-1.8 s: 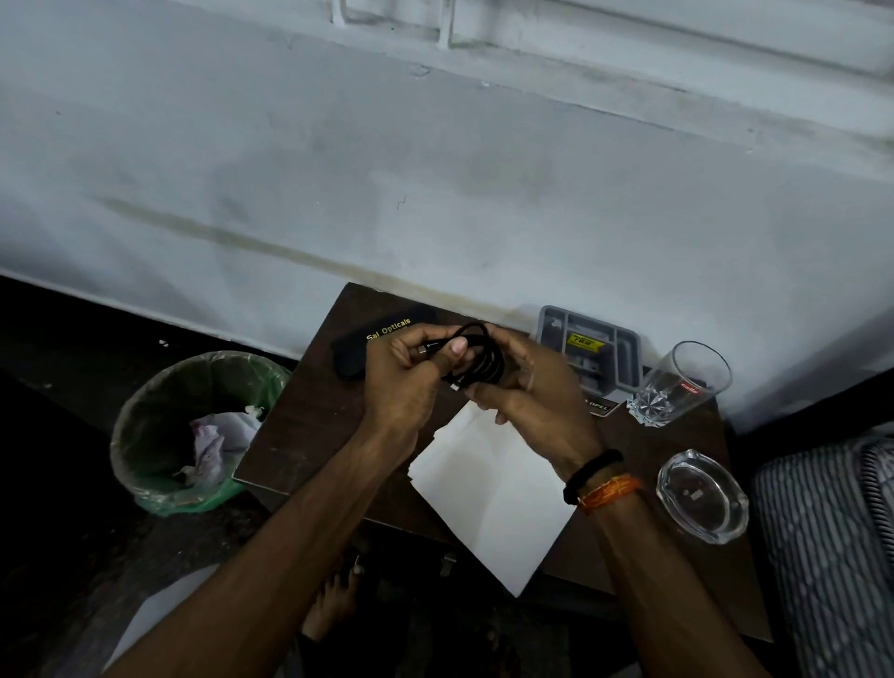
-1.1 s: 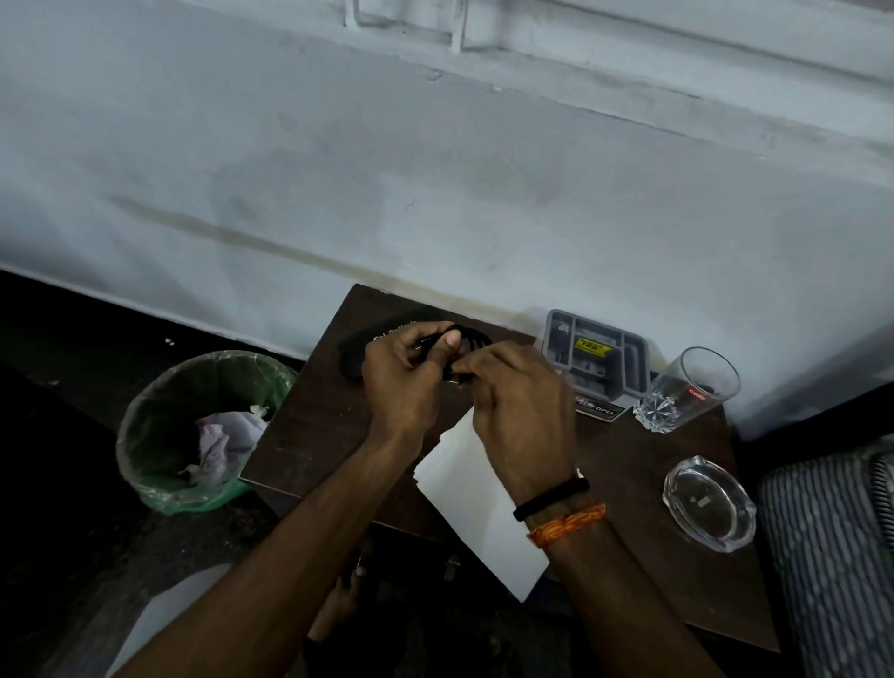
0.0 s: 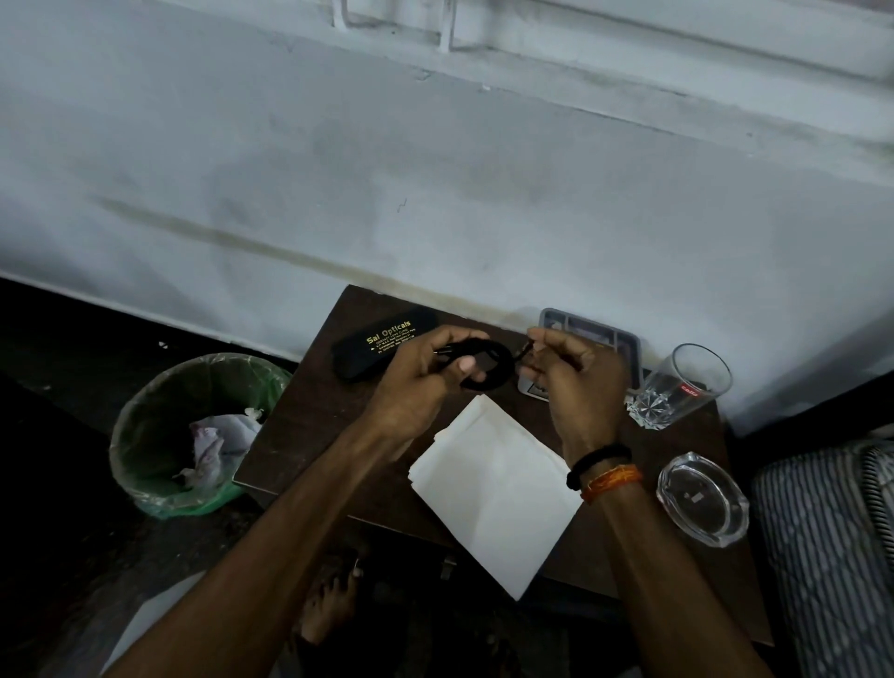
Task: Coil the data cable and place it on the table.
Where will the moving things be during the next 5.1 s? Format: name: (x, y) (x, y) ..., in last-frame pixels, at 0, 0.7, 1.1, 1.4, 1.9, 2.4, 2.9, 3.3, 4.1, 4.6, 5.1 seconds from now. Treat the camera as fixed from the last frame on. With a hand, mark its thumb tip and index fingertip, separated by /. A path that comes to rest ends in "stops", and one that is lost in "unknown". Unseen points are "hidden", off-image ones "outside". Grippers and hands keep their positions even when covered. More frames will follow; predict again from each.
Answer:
black data cable: (482, 362) (482, 366) (479, 357) (478, 360) (476, 363) (422, 344) (463, 370) (467, 364) (479, 373) (471, 395) (450, 372)
left hand: (467, 362)/(481, 340) (468, 361)/(479, 351) (466, 354)/(473, 343) (469, 359)/(476, 346) (464, 361)/(471, 350) (411, 336)/(411, 327) (453, 365)/(459, 368) (453, 354)/(457, 357) (467, 364)/(467, 377) (460, 372)/(448, 377) (427, 404)/(416, 407)
right hand: (536, 348)/(532, 331) (506, 363)/(497, 350) (502, 362)/(485, 347) (474, 370)/(478, 359) (479, 374)/(477, 366) (515, 368)/(507, 361) (471, 365)/(474, 330) (487, 350)/(466, 347) (487, 377)/(483, 351) (473, 393)/(479, 394) (459, 370)/(470, 373)

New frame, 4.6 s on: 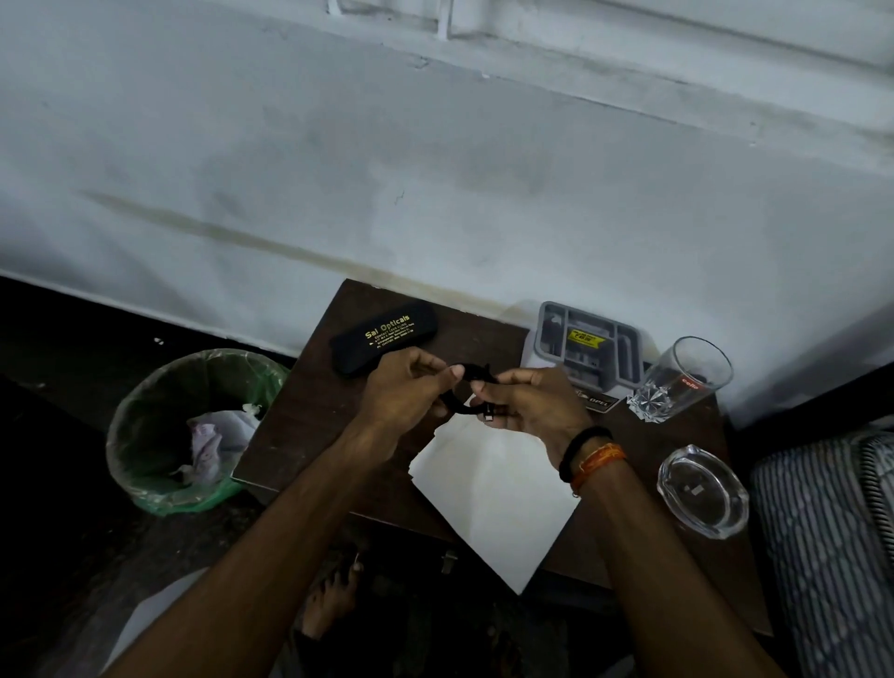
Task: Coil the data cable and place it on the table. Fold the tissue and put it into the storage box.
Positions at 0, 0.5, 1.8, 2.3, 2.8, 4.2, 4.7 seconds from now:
black data cable: (472, 390) (447, 365) (448, 357) stops
thick stack of white tissues: (496, 492) (496, 492) (510, 478) (515, 474) (520, 440) (531, 427) (550, 404)
left hand: (460, 367)/(448, 372) (427, 399)/(416, 402) (486, 466)/(447, 425) (483, 471)/(480, 416) (478, 432)/(471, 406) (502, 399)/(476, 376) (499, 416)/(498, 392)
right hand: (473, 388)/(480, 389) (459, 364)/(470, 368) (523, 509)/(571, 440) (527, 502)/(566, 435) (548, 431)/(556, 418) (539, 437)/(537, 403) (545, 411)/(555, 385)

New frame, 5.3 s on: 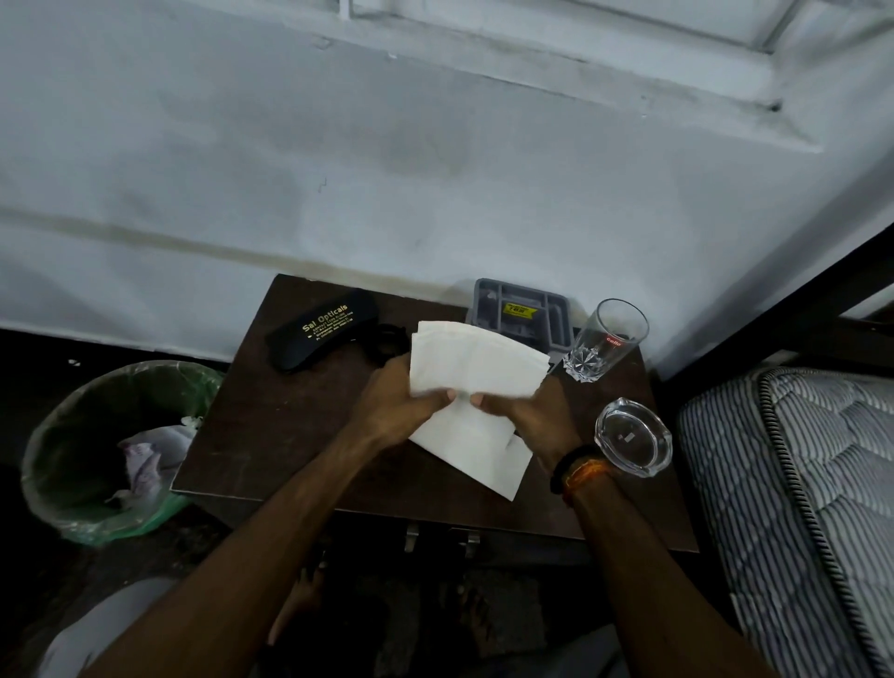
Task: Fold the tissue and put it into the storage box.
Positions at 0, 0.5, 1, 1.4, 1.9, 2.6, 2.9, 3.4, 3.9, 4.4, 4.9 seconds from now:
thick stack of white tissues: (475, 369) (468, 382) (467, 372) (452, 372) (365, 374) (369, 361) (383, 362) (384, 365) (403, 435) (404, 376) (414, 367)
left hand: (455, 386)/(445, 353) (459, 379)/(450, 349) (452, 393)/(446, 364) (445, 379)/(427, 349) (363, 390)/(342, 342) (355, 362)/(343, 336) (374, 374)/(372, 338) (371, 362)/(373, 346) (393, 420)/(400, 398) (384, 366)/(385, 341) (382, 375)/(387, 341)
right hand: (472, 400)/(483, 365) (478, 388)/(485, 353) (472, 387)/(475, 361) (460, 381)/(466, 354) (367, 392)/(377, 351) (377, 360)/(390, 327) (385, 356)/(389, 340) (386, 369)/(398, 342) (410, 404)/(408, 386) (418, 377)/(411, 339) (424, 383)/(414, 350)

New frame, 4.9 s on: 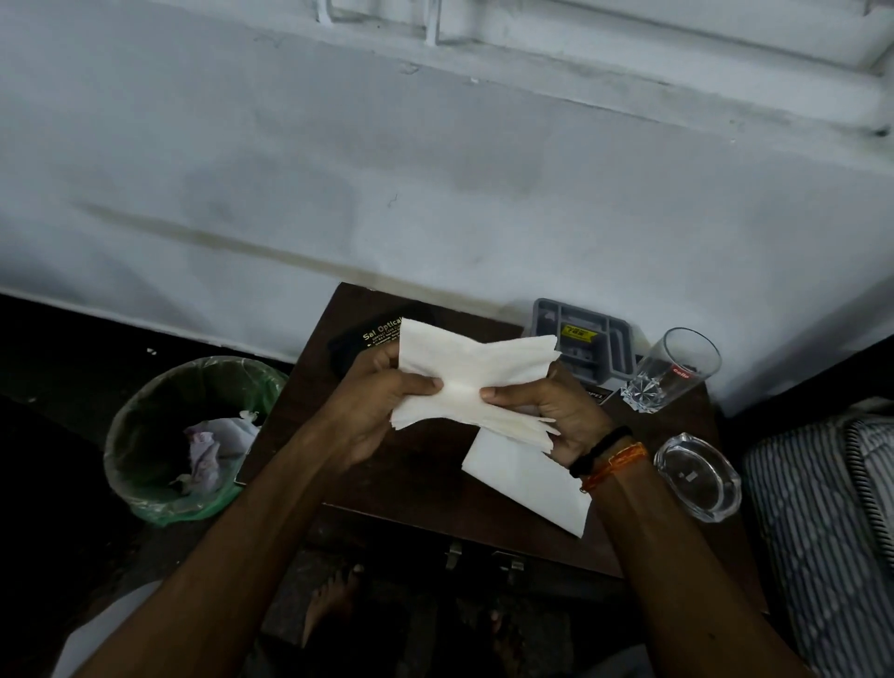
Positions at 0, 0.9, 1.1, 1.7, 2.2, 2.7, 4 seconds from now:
thick stack of white tissues: (472, 384) (484, 383) (480, 386) (503, 391) (505, 403) (498, 377) (663, 289)
left hand: (440, 390)/(447, 356) (429, 375)/(445, 380) (421, 373)/(437, 386) (432, 387)/(461, 399) (457, 363)/(470, 344) (484, 405)/(485, 381) (553, 373)/(549, 289)
right hand: (482, 401)/(473, 367) (516, 370)/(522, 376) (536, 360)/(522, 375) (533, 364)/(537, 353) (546, 357)/(538, 349) (544, 342)/(533, 355) (657, 320)/(660, 312)

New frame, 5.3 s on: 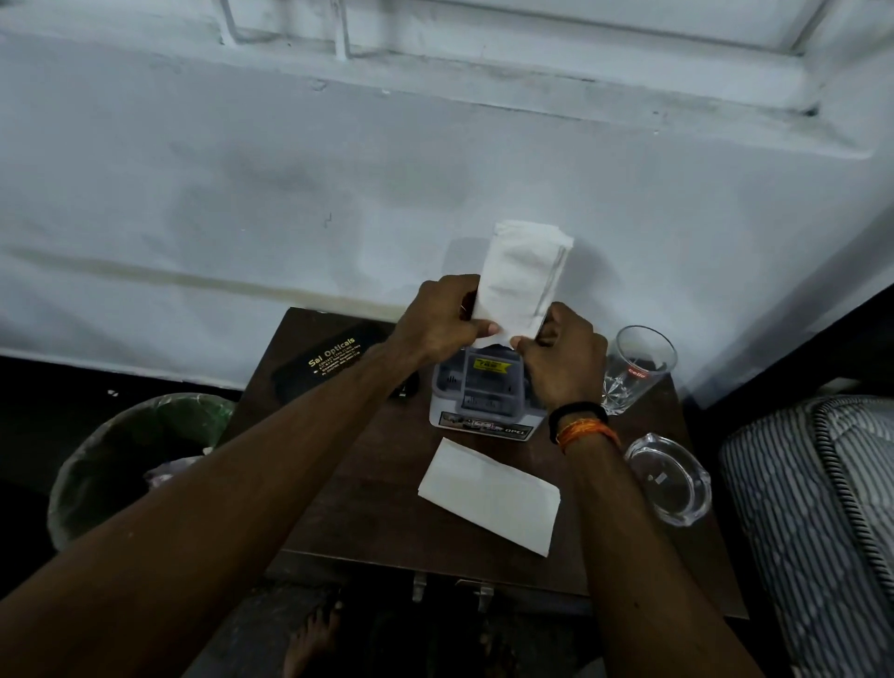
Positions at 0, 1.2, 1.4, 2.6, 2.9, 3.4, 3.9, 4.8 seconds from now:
thick stack of white tissues: (521, 282) (512, 297) (513, 297) (507, 309) (508, 308) (501, 315) (502, 318) (495, 328)
left hand: (498, 327)/(491, 289) (483, 347)/(470, 313) (489, 341)/(469, 315) (490, 338)/(478, 307) (487, 329)/(477, 309) (486, 335)/(474, 311) (490, 338)/(474, 308) (455, 487)/(450, 491)
right hand: (517, 338)/(531, 332) (506, 342)/(519, 344) (505, 346)/(516, 346) (504, 335)/(519, 330) (500, 325)/(526, 304) (504, 332)/(518, 329) (509, 337)/(519, 332) (455, 519)/(490, 479)

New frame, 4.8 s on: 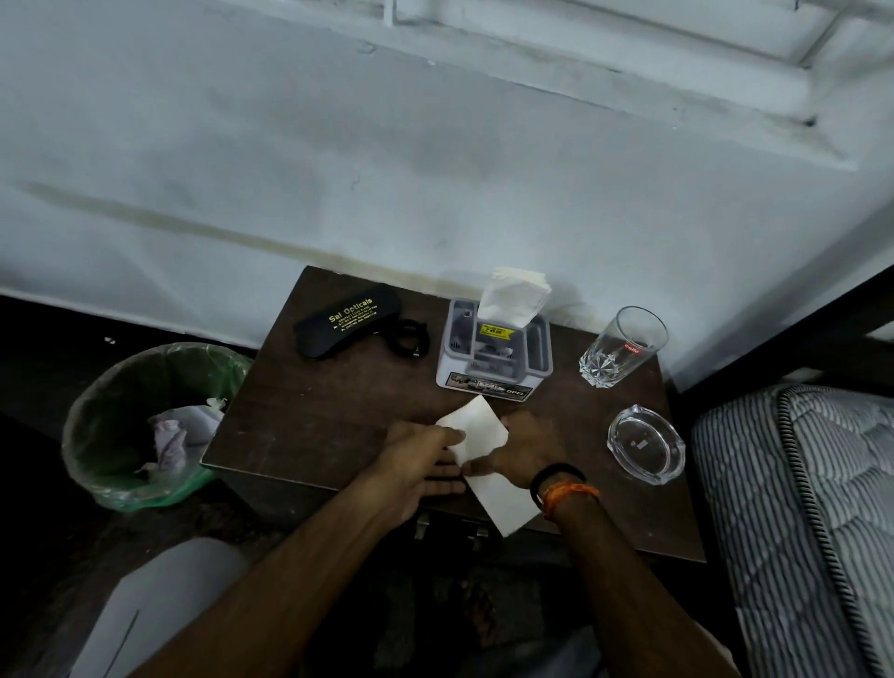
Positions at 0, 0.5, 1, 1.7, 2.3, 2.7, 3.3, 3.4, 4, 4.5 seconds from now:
thin white tissues: (487, 463) (454, 451) (486, 441) (465, 444) (476, 427) (446, 431) (450, 417) (452, 408) (442, 387) (436, 383)
left hand: (465, 438)/(458, 442) (475, 408)/(462, 417) (466, 410)/(452, 408) (467, 405)/(480, 417) (464, 402)/(456, 407) (407, 412)/(428, 394) (431, 422)/(434, 386) (431, 415)/(431, 386) (429, 392)/(414, 353) (415, 385)/(428, 347)
right hand: (460, 467)/(491, 437) (439, 462)/(449, 417) (478, 426)/(478, 403) (453, 435)/(453, 424) (484, 419)/(467, 386) (484, 409)/(469, 382) (465, 408)/(458, 387) (468, 404)/(463, 384) (458, 395)/(458, 365) (441, 402)/(439, 378)

